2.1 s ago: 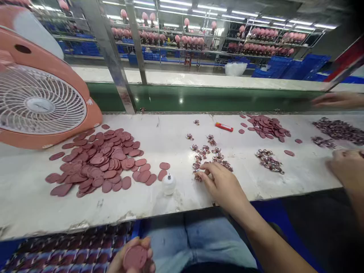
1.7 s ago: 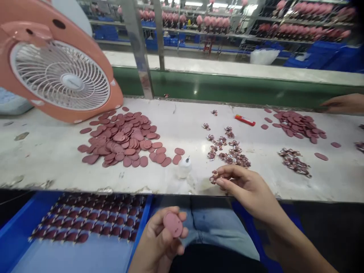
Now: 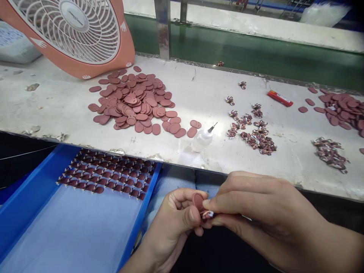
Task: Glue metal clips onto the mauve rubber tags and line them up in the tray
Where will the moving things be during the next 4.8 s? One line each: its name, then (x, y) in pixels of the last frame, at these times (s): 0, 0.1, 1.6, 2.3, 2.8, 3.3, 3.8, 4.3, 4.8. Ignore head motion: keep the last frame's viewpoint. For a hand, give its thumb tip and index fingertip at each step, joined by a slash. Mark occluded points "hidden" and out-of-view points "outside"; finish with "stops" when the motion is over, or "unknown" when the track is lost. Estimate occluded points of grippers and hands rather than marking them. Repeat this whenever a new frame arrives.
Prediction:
mauve oval rubber tag: (198, 203) (198, 203) hidden hidden (180, 209) (181, 201) (151, 186) (98, 199) (102, 196)
small metal clip: (207, 215) (207, 215) hidden hidden (187, 218) (188, 216) (141, 196) (91, 203) (94, 199)
right hand: (217, 217)/(213, 224) (216, 216)/(210, 222) (254, 129)/(249, 118) (278, 34)/(263, 62) (210, 233)/(196, 208) (198, 207)/(190, 205) (164, 206)/(155, 202) (191, 207)/(185, 211) (196, 199)/(188, 202)

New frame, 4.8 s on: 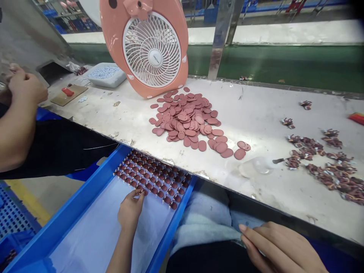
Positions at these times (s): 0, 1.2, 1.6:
small glue bottle with needle tip: (259, 166) (279, 189) (270, 231)
mauve oval rubber tag: (143, 193) (158, 194) (158, 194)
small metal clip: (138, 193) (154, 193) (154, 193)
mauve oval rubber tag: hidden (226, 195) (242, 247)
left hand: (144, 192)/(141, 192) (217, 190)/(212, 180) (237, 220)/(248, 250)
right hand: (254, 233)/(244, 233) (261, 195)/(258, 181) (254, 250)/(251, 232)

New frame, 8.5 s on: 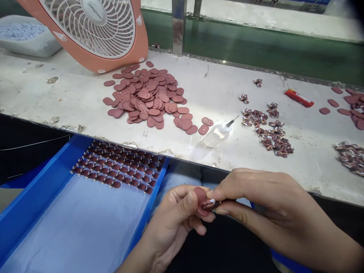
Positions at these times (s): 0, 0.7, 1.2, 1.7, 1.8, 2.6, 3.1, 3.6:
mauve oval rubber tag: (200, 200) (206, 203) (208, 210) (198, 199) (197, 200) (190, 196) (177, 175) (119, 191)
small metal clip: (210, 204) (218, 220) (214, 219) (209, 217) (207, 217) (197, 207) (170, 185) (113, 193)
left hand: (197, 191)/(208, 205) (205, 200)/(213, 208) (211, 223)/(215, 211) (199, 197)/(210, 203) (197, 199)/(208, 201) (173, 190)/(206, 193) (176, 185)/(174, 189) (118, 192)/(118, 194)
right hand: (218, 207)/(213, 209) (216, 237)/(211, 215) unknown

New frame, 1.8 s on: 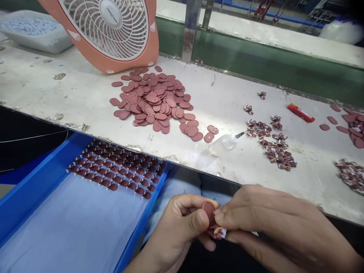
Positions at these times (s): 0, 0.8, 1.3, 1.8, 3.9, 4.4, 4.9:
mauve oval rubber tag: (208, 213) (197, 210) (181, 184) (118, 194) hidden hidden hidden
small metal clip: (220, 233) (205, 223) (173, 195) (112, 196) hidden hidden hidden
pile of small metal clips: (273, 144) (273, 144) (273, 144) (273, 144) (273, 144) (347, 151) (334, 171)
small metal clip: (262, 95) (262, 95) (262, 95) (262, 95) (247, 92) hidden hidden
left hand: (208, 211)/(217, 214) (182, 201)/(212, 204) (183, 194)/(179, 197) (116, 195)/(115, 197) unknown
right hand: (230, 234)/(218, 228) (216, 220)/(208, 220) (188, 197)/(182, 193) (206, 215)/(199, 217) (245, 95)/(244, 91) (257, 129)/(256, 126) (256, 137)/(248, 132)

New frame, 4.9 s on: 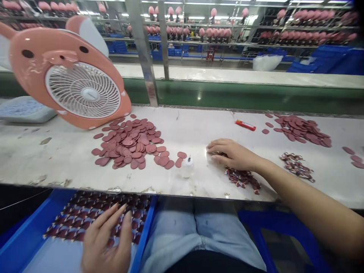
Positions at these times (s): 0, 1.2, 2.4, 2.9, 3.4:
mauve oval rubber tag: hidden hidden (139, 180) (189, 235) (174, 217)
pile of small metal clips: (240, 174) (236, 167) stops
small metal clip: hidden hidden (202, 114) (213, 131) (213, 131)
left hand: (129, 212)/(127, 199) (159, 166)/(164, 156) (132, 177)/(138, 181) unknown
right hand: (211, 156)/(208, 152) (200, 180)/(199, 161) (196, 112)/(199, 111) (192, 242)/(193, 257) (194, 200)/(196, 198)

